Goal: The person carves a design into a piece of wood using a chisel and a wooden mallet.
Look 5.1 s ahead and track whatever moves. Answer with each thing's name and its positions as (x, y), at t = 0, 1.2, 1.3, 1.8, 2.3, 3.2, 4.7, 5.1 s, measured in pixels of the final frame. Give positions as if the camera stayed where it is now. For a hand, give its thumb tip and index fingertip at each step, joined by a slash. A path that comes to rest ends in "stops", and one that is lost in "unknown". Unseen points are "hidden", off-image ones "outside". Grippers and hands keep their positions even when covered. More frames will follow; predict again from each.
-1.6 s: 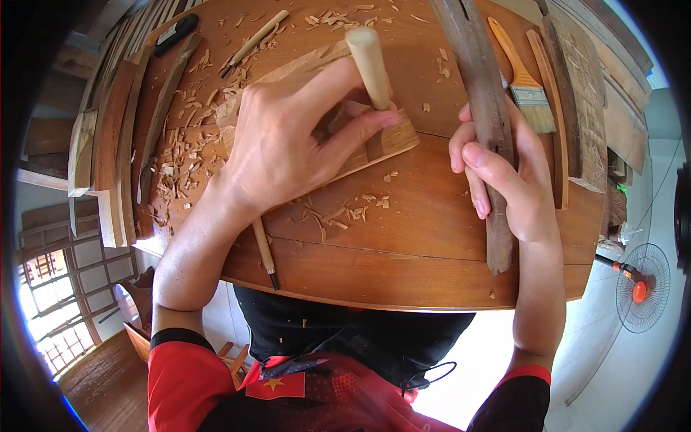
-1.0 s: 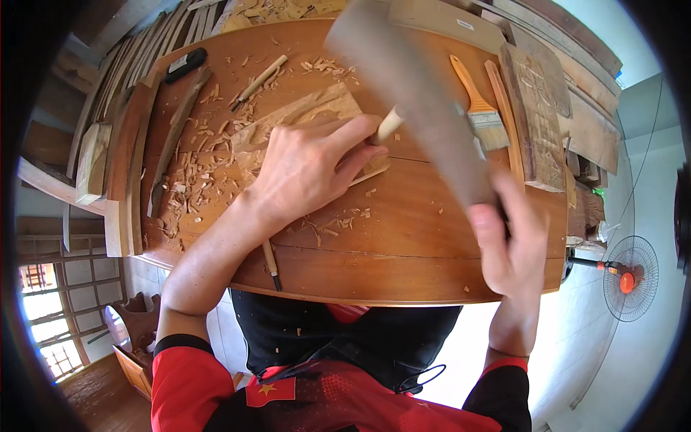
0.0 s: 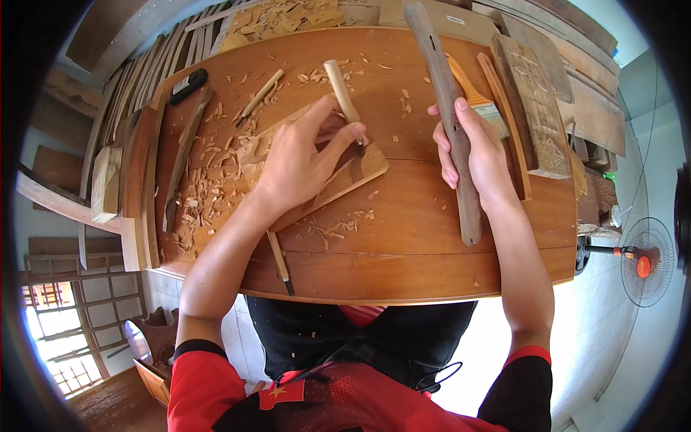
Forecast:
chisel with pale wooden handle: (345, 103) (350, 104) (355, 107) (349, 102) (347, 100) hidden (314, 93) (340, 96)
long dark wooden mallet stick: (451, 119) (447, 138) (445, 138) (443, 141) (445, 141) (416, 125) (450, 116) (444, 122)
left hand: (355, 128)/(353, 119) (354, 129)/(352, 111) (353, 133)/(350, 117) (355, 130)/(354, 113) (354, 128)/(350, 112) (373, 140)/(364, 125) (333, 109)/(333, 96) (348, 119)/(349, 107)
right hand: (463, 96)/(431, 114) (459, 104)/(419, 127) (458, 107)/(418, 128) (454, 110)/(414, 132) (456, 110)/(415, 133) (455, 181)/(467, 143) (458, 136)/(445, 135) (453, 138)/(442, 141)

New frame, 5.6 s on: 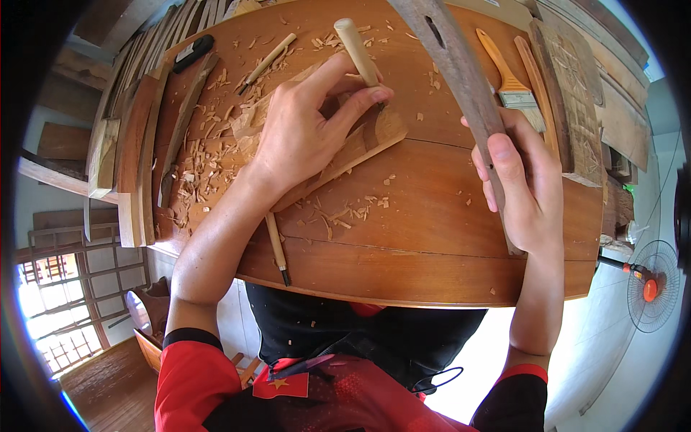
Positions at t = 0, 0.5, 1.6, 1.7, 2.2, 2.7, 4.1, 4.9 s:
chisel with pale wooden handle: (361, 59) (380, 70) (403, 66) (397, 65) (410, 65) (378, 39) (411, 46) (448, 104)
long dark wooden mallet stick: (477, 106) (483, 109) (541, 69) (467, 72) (502, 63) (499, 106) (486, 106) (504, 111)
left hand: (367, 92)/(366, 77) (372, 101)/(375, 86) (386, 103)/(379, 89) (384, 102)/(377, 89) (394, 99)/(380, 85) (391, 64)/(393, 64) (413, 53)/(428, 38) (425, 114)/(452, 114)
right hand: (489, 132)/(474, 128) (495, 135)/(475, 128) (514, 144)/(533, 79) (522, 143)/(542, 85) (513, 97)/(518, 87) (522, 91)/(474, 99) (510, 102)/(468, 114) (531, 107)/(483, 112)

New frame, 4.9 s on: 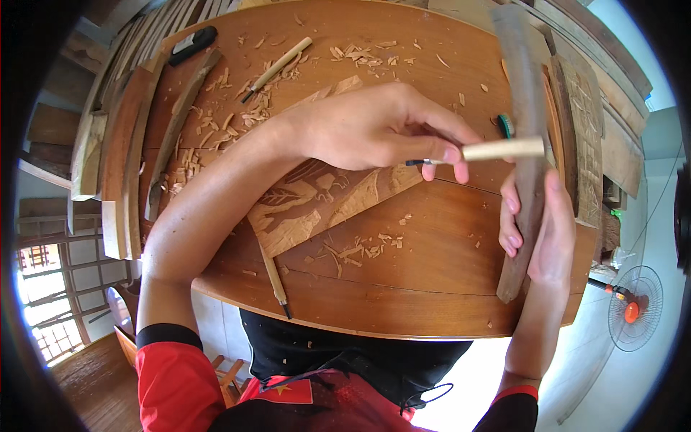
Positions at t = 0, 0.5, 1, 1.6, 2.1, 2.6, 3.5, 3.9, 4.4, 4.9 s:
chisel with pale wooden handle: (480, 152) (486, 169) (486, 169) (477, 161) (473, 156) (466, 151) (457, 143) (452, 127) (442, 99) (411, 63)
long dark wooden mallet stick: (529, 162) (567, 264) (561, 280) (546, 260) (539, 232) (526, 228) (556, 209) (531, 195) (509, 137) (454, 147)
left hand: (457, 162)/(480, 161) (459, 170)/(476, 165) (461, 169)/(469, 165) (456, 163)/(453, 164) (450, 159)/(447, 158) (445, 157)/(445, 155) (433, 147)/(452, 134) (425, 141)/(459, 111) (417, 128)/(434, 119) (407, 82)/(411, 75)
right hand: (558, 165)/(506, 157) (563, 288)/(528, 262) (556, 291)/(529, 266) (557, 268)/(528, 247) (554, 242)/(523, 228) (560, 226)/(528, 218) (569, 207)/(535, 197) (539, 187)/(509, 185) (521, 112)/(489, 123) (432, 150)/(439, 139)

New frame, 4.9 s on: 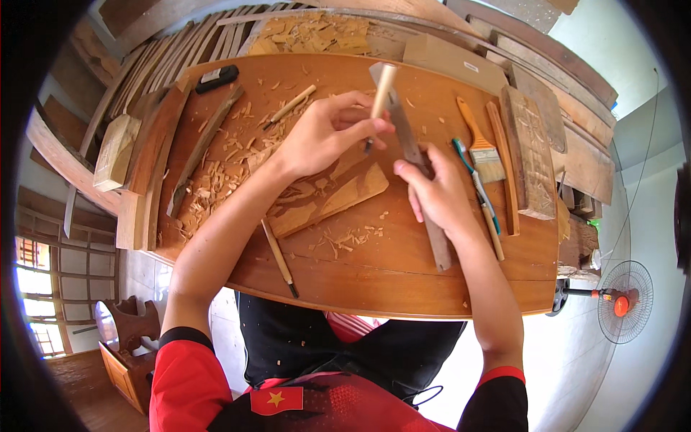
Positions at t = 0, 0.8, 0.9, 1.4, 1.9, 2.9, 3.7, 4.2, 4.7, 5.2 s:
chisel with pale wooden handle: (379, 105) (412, 130) (413, 132) (403, 136) (408, 140) (405, 148) (403, 136) (408, 141) (411, 147) (406, 147)
long dark wooden mallet stick: (413, 162) (457, 164) (455, 165) (477, 152) (488, 153) (499, 153) (484, 152) (474, 159) (476, 162) (477, 164)
left hand: (376, 117)/(380, 113) (402, 147)/(409, 138) (402, 147)/(409, 137) (399, 142)/(408, 142) (401, 150)/(406, 150) (393, 154)/(409, 151) (396, 150)/(412, 133) (399, 151)/(415, 148) (401, 154)/(407, 157) (400, 155)/(403, 162)
right hand: (396, 163)/(403, 159) (459, 155)/(444, 160) (457, 155)/(442, 161) (487, 142)/(460, 139) (489, 149)/(469, 148) (506, 141)/(485, 137) (490, 147)/(468, 142) (487, 148)/(466, 146) unknown

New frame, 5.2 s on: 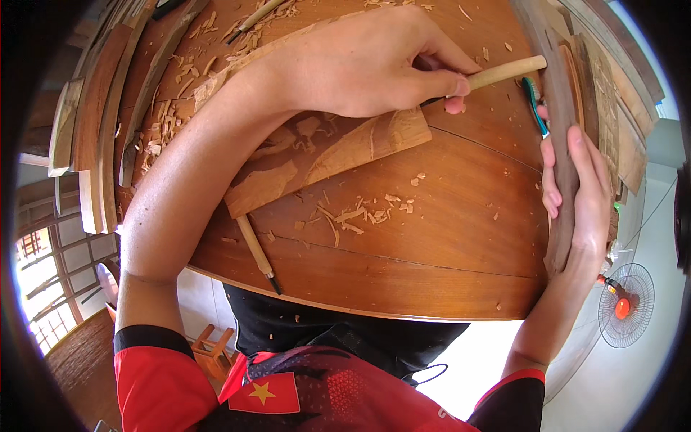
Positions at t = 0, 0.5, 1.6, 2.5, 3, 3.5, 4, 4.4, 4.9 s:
chisel with pale wooden handle: (486, 78) (481, 79) (483, 66) (475, 74) (479, 79) (465, 94) (481, 71) (480, 77) (471, 83)
long dark wooden mallet stick: (563, 130) (576, 127) (553, 127) (567, 125) (602, 133) (584, 129) (588, 120) (562, 120) (578, 128)
left hand: (478, 91)/(473, 101) (472, 89)/(466, 101) (474, 84)/(486, 74) (465, 93)/(474, 84) (459, 90)/(458, 89) (453, 98)/(456, 95) (456, 89)/(469, 81) (456, 91)/(469, 85) (458, 96)/(464, 97)
right hand: (581, 121)/(545, 111) (584, 123)/(550, 113) (580, 123)/(541, 108) (596, 124)/(558, 105) (601, 124)/(561, 105) (603, 125)/(568, 98) (604, 129)/(560, 101) (585, 126)/(547, 103) (593, 133)/(557, 108)

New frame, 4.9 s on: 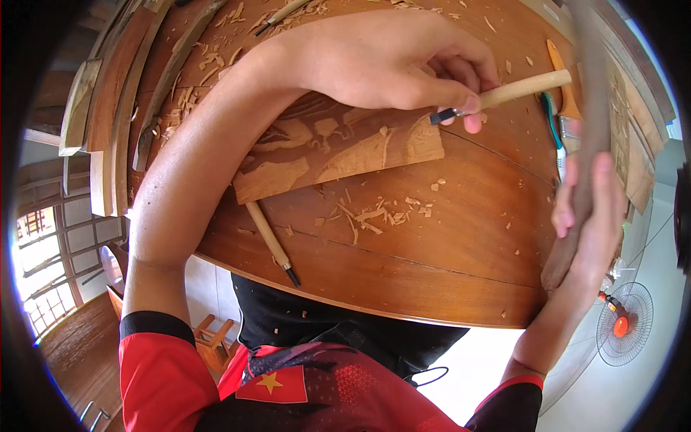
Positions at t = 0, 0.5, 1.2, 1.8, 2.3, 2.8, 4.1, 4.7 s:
chisel with pale wooden handle: (501, 95) (497, 94) (494, 96) (480, 93) (503, 65) (484, 117) (472, 84) (480, 33)
long dark wooden mallet stick: (594, 146) (609, 152) (610, 150) (573, 137) (587, 133) (589, 138) (586, 145) (582, 139)
left hand: (489, 106)/(492, 107) (484, 103)/(483, 102) (473, 112)/(472, 113) (469, 108)/(484, 96) (470, 91)/(489, 83) (433, 109)/(431, 90) (401, 103)/(412, 84) (455, 64)/(442, 76)
right hand: (608, 152)/(575, 125) (605, 149)/(570, 125) (603, 146)/(564, 128) (601, 145)/(560, 124) (604, 144)/(563, 120) (606, 146)/(565, 124) stops

